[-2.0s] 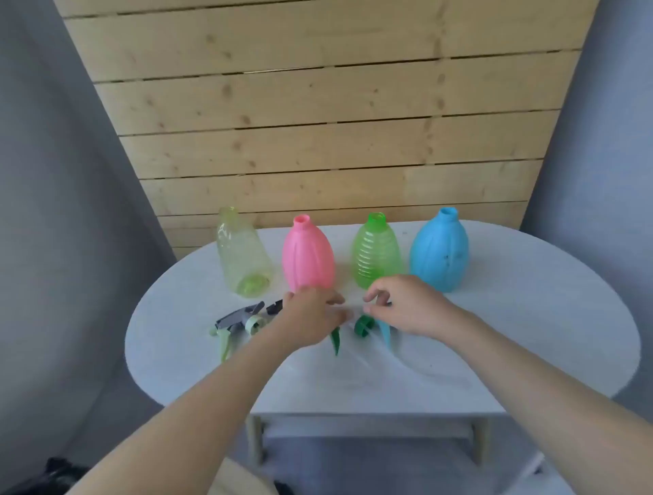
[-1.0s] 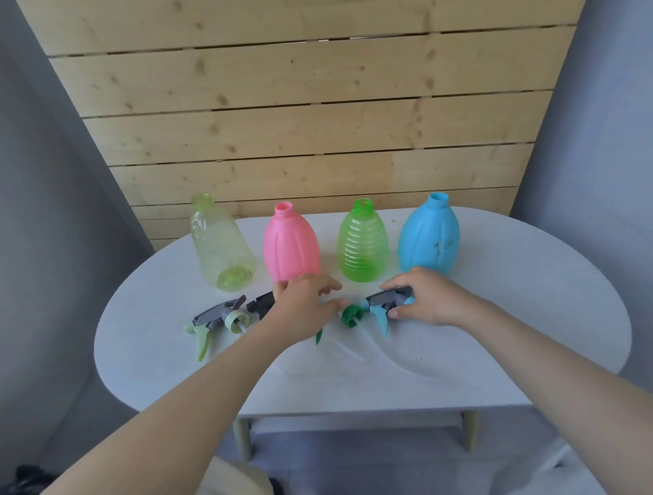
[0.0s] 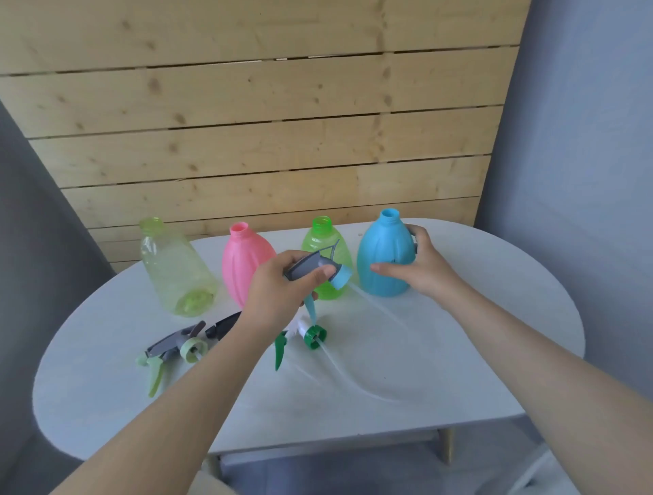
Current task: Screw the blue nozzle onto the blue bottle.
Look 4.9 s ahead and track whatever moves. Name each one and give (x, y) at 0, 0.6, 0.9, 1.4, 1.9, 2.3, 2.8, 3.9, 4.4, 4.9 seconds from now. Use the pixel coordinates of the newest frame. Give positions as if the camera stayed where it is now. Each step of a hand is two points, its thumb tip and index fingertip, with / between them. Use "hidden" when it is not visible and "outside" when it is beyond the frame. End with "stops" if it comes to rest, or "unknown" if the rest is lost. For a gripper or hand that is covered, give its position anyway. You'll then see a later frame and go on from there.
blue bottle: (386, 255) (420, 290) (393, 296) (355, 305) (355, 301) (351, 292) (355, 300) (347, 290) (350, 298) (362, 299)
blue and gray spray nozzle: (313, 269) (220, 265) (219, 273) (279, 295) (262, 311) (257, 308) (255, 316) (256, 319) (256, 318) (264, 315)
left hand: (331, 264)/(323, 260) (227, 253)/(228, 257) (228, 258)/(228, 263) (298, 292)/(289, 289) (309, 300)/(306, 294) (295, 296)/(295, 292) (302, 319)/(288, 296) (304, 321)/(282, 302) (302, 319)/(286, 303) (311, 315)/(291, 300)
right hand: (371, 264)/(398, 227) (414, 316)/(409, 260) (397, 330)/(382, 265) (366, 339)/(343, 270) (352, 323)/(342, 253) (376, 308)/(362, 251) (393, 248)/(364, 300) (373, 276)/(358, 269) (372, 290)/(359, 266) (378, 267)/(360, 278)

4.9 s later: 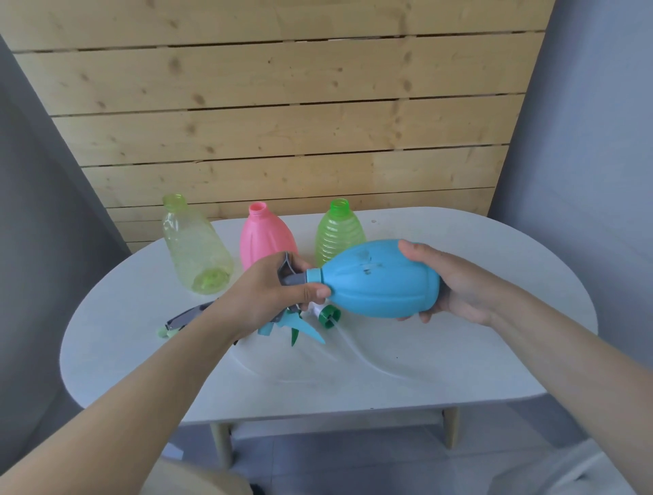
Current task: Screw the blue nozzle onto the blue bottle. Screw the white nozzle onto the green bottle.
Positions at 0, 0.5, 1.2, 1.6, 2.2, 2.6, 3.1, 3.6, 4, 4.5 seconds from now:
blue bottle: (380, 279) (412, 290) (421, 238) (441, 234) stops
blue and gray spray nozzle: (286, 289) (343, 262) (417, 179) (440, 174) stops
green ribbed bottle: (340, 231) (340, 231) (340, 231) (340, 231) (340, 231) (340, 231) (340, 231) (334, 244) (396, 262) (428, 286)
white and green spray nozzle: (312, 313) (312, 313) (312, 313) (312, 313) (312, 313) (312, 313) (311, 307) (267, 282) (256, 273) (251, 272)
left hand: (331, 290)/(310, 277) (382, 281)/(369, 256) (400, 268)/(395, 243) (393, 273)/(392, 252) (366, 273)/(375, 273) (337, 296)/(328, 285) (341, 317)/(328, 285) (303, 292)/(289, 265) (286, 270)/(275, 243) (276, 264)/(267, 238)
right hand: (398, 247)/(377, 259) (393, 319)/(388, 256) (406, 236)/(433, 206) (427, 231)/(453, 203) (426, 246)/(462, 208) (374, 278)/(383, 259) (349, 261)/(369, 238) (323, 255)/(351, 219) (385, 280)/(382, 223) (435, 313)/(408, 253)

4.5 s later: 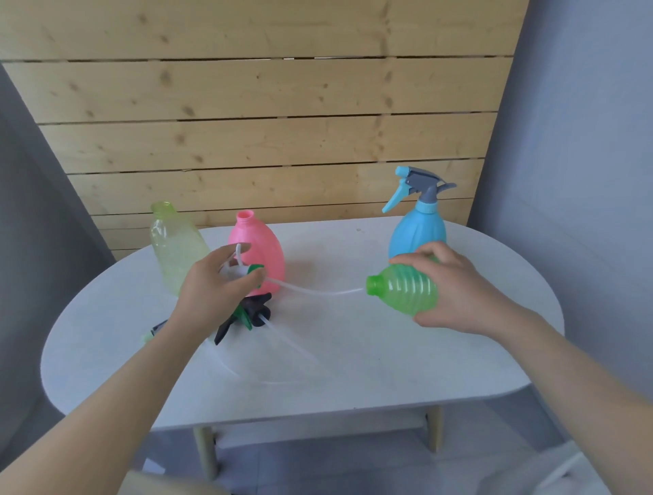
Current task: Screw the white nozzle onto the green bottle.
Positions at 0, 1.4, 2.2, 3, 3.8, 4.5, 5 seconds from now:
green ribbed bottle: (406, 289) (360, 279) (364, 288) (361, 290) (353, 276) (354, 291) (344, 251)
white and green spray nozzle: (238, 276) (275, 288) (270, 298) (272, 295) (263, 285) (286, 265) (329, 191)
left hand: (262, 270)/(254, 244) (313, 290)/(308, 283) (318, 305)/(306, 286) (314, 302)/(301, 284) (302, 287)/(282, 278) (324, 276)/(313, 251) (300, 260)/(291, 240)
right hand: (415, 316)/(389, 259) (369, 305)/(363, 241) (389, 249)/(372, 291) (384, 250)/(360, 277) (378, 268)/(366, 253) (351, 329)/(350, 261) (322, 268)/(360, 237)

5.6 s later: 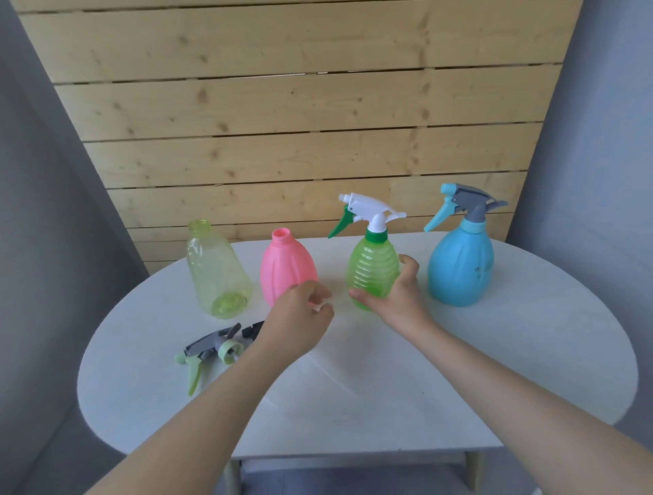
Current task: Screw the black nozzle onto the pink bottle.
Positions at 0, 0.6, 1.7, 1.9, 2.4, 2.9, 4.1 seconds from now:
pink bottle: (287, 266) (287, 266) (274, 275) (271, 273) (289, 295) (430, 321) (398, 329)
black spray nozzle: (254, 331) (284, 327) (206, 324) (204, 324) (206, 328) (237, 304) (276, 305)
left hand: (324, 300)/(329, 290) (299, 334)/(292, 329) (242, 333)/(226, 294) (239, 333)/(224, 295) (244, 334)/(231, 298) (273, 301)/(253, 281) (312, 306)/(289, 270)
right hand: (350, 291)/(396, 255) (350, 319)/(370, 292) (261, 295)/(307, 245) (264, 288)/(305, 245) (288, 313)/(311, 253) (428, 348)/(416, 277) (408, 359)/(381, 284)

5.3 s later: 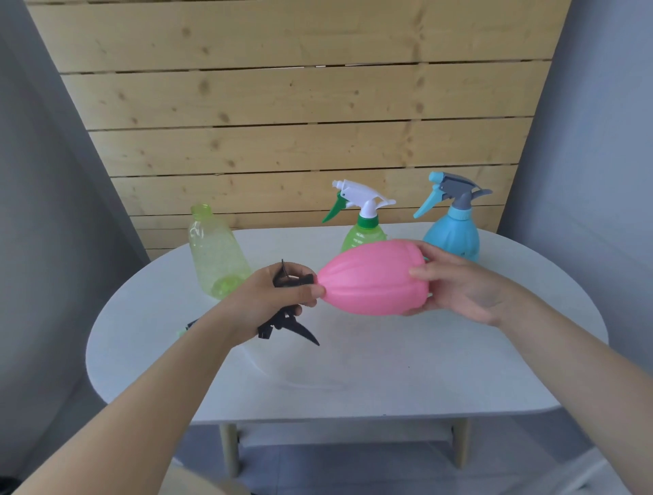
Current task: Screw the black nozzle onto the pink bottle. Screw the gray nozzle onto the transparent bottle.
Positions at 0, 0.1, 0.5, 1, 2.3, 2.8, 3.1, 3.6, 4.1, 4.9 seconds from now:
pink bottle: (372, 278) (379, 285) (368, 277) (361, 288) (363, 288) (352, 312) (325, 302) (285, 265) (293, 261) (292, 262)
black spray nozzle: (285, 300) (288, 306) (283, 301) (276, 306) (276, 299) (278, 283) (259, 254) (263, 199) (281, 199) (273, 201)
left hand: (325, 291)/(316, 283) (330, 302)/(318, 288) (324, 295)/(315, 289) (319, 301)/(303, 292) (316, 294)/(298, 287) (313, 306)/(304, 283) (279, 253)/(259, 221) (232, 267)/(227, 252) (231, 277)/(237, 282) (239, 326)/(218, 309)
right hand: (405, 272)/(384, 252) (405, 249)/(389, 287) (403, 274)/(386, 248) (395, 278)/(380, 249) (389, 275)/(374, 267) (352, 346)/(343, 276) (321, 323)/(329, 268) (267, 279)/(305, 246) (276, 280)/(321, 246) (281, 278)/(294, 265)

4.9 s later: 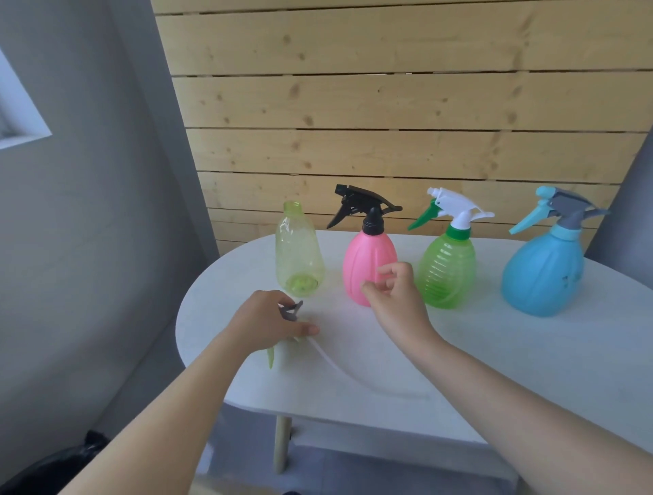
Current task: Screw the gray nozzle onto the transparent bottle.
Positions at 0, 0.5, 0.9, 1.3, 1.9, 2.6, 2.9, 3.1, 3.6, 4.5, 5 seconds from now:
transparent yellowish bottle: (299, 251) (299, 251) (272, 261) (347, 290) (529, 307) (516, 306) (515, 309) (504, 319) (480, 324) (507, 338) (481, 328)
gray and light green spray nozzle: (288, 314) (228, 305) (230, 306) (249, 312) (313, 276) (297, 274) (294, 277) (304, 277) (368, 300) (395, 318) (367, 319)
left hand: (318, 324)/(294, 305) (261, 307)/(236, 277) (263, 310)/(242, 282) (283, 321)/(262, 289) (344, 278)/(324, 256) (325, 277)/(314, 264) (324, 276)/(309, 260) (335, 278)/(317, 257) (401, 312)/(375, 287) (419, 334)/(415, 316) (396, 333)/(389, 316)
right hand: (364, 281)/(377, 270) (284, 273)/(327, 244) (264, 281)/(296, 243) (341, 327)/(359, 253) (504, 348)/(508, 272) (507, 337)/(500, 269) (505, 340)/(497, 271) (504, 346)/(487, 278) (482, 353)/(463, 283) (482, 380)/(469, 281) (514, 291)/(480, 332)

